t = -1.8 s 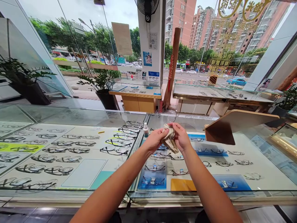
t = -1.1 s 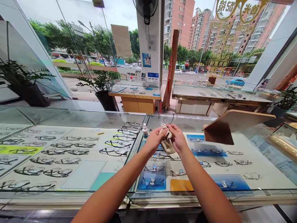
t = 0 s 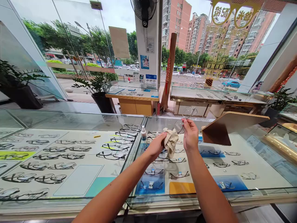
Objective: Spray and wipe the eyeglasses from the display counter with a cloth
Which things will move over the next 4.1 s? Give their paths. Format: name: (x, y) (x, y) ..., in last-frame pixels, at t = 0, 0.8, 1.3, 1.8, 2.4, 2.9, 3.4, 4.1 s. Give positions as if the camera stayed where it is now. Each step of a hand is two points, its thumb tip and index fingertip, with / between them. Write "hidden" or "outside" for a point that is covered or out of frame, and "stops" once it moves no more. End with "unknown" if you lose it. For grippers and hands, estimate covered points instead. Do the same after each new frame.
thin metal-frame eyeglasses: (184, 123) (187, 122) (160, 126) (165, 120) (165, 96) stops
beige cleaning cloth: (171, 141) (184, 172) (187, 167) stops
left hand: (169, 132)/(171, 135) (191, 171)/(198, 174) (163, 133)/(151, 119) (164, 125)/(156, 113) (160, 102)/(144, 86) (160, 100)/(145, 88) stops
right hand: (185, 121)/(184, 121) (188, 121)/(185, 122) (173, 124)/(173, 129) (175, 116)/(173, 119) (177, 108)/(187, 91) (176, 104)/(185, 93) stops

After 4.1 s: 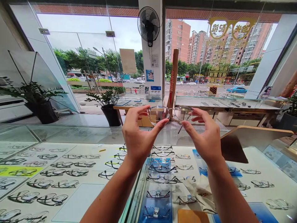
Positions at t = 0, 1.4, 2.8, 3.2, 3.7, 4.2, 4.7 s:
left hand: (167, 119)/(151, 107) (168, 119)/(152, 107) (162, 115)/(154, 107) (164, 116)/(150, 106) (167, 117)/(151, 106) (165, 116)/(150, 105) (165, 118)/(151, 107)
right hand: (184, 122)/(190, 110) (182, 122)/(188, 110) (187, 118)/(187, 108) (184, 115)/(182, 112) (185, 115)/(182, 113) (186, 115)/(184, 111) (192, 112)/(188, 108)

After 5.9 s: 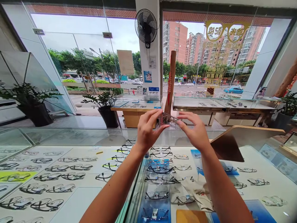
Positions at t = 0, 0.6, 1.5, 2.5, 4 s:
thin metal-frame eyeglasses: (169, 120) (167, 122) (170, 123) (165, 128) (166, 122)
left hand: (169, 125)/(164, 111) (171, 130)/(167, 111) (169, 124)/(166, 128) (170, 132)/(168, 127) (169, 127)/(168, 129)
right hand: (179, 121)/(177, 119) (177, 125)/(176, 127) (175, 125)/(173, 124) (171, 128)/(171, 131) (168, 128)/(166, 129)

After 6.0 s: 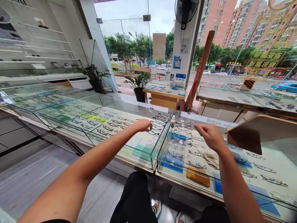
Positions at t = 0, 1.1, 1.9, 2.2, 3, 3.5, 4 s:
black-frame eyeglasses: (154, 130) (183, 119) (194, 118) (193, 117) (193, 118) (193, 118) (190, 116)
left hand: (148, 131)/(150, 131) (179, 121)/(176, 123) (191, 123)/(189, 124) (190, 122)/(188, 123) (189, 122)/(187, 124) (188, 122)/(187, 124) (184, 114)/(182, 116)
right hand: (194, 125)/(204, 135) (193, 128)/(192, 128) (193, 124)/(192, 126) (195, 124)/(195, 126) (200, 122)/(199, 118) (191, 127)/(189, 123) (192, 126)/(194, 128)

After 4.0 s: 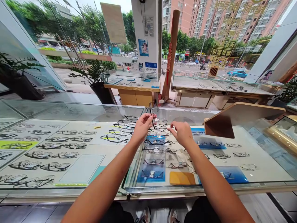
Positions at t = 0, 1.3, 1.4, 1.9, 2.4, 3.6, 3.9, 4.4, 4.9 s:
black-frame eyeglasses: (160, 122) (158, 126) (158, 126) (160, 126) (161, 126) (165, 128) (171, 123) (176, 122) (177, 122)
small white spray bottle: (142, 123) (142, 123) (142, 123) (143, 121) (147, 118) (156, 126) (158, 131) (147, 119) (144, 123)
left hand: (154, 117)/(153, 119) (147, 119)/(143, 113) (147, 121)/(141, 114) (149, 120)/(145, 119) (148, 113)/(149, 112) (158, 123)/(157, 131) (164, 130)/(164, 134) (151, 121)/(150, 121) (146, 130)/(146, 121)
right hand: (168, 128)/(171, 129) (168, 125)/(166, 128) (168, 125)/(166, 128) (169, 124)/(167, 128) (171, 123)/(167, 126) (164, 129)/(161, 135) (170, 124)/(166, 128) (175, 121)/(171, 124) (176, 120)/(173, 123)

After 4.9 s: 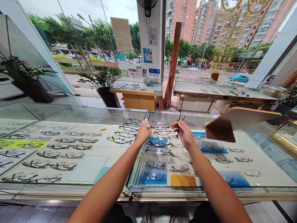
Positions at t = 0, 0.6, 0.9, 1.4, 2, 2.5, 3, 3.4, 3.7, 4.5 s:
beige cleaning cloth: (182, 161) (182, 161) (182, 161) (187, 158) (187, 158) (186, 154) (172, 140) stops
black-frame eyeglasses: (179, 125) (188, 118) (189, 117) (191, 117) (191, 117) (191, 116) (177, 125) (174, 128) (171, 132) (168, 134)
left hand: (149, 132)/(149, 124) (178, 146)/(180, 145) (188, 169)/(189, 167) (183, 148)/(179, 149) (180, 158)/(183, 151) (179, 147)/(181, 141) (164, 127)/(161, 122) (161, 123)/(162, 122) (165, 126)/(161, 122) (166, 125)/(159, 128)
right hand: (178, 123)/(175, 126) (187, 118)/(184, 120) (187, 117)/(184, 120) (188, 117)/(186, 120) (188, 117)/(185, 119) (189, 117)/(186, 119) (176, 126)/(173, 131) (171, 129)/(169, 134) (169, 131)/(167, 137) (166, 134)/(165, 141)

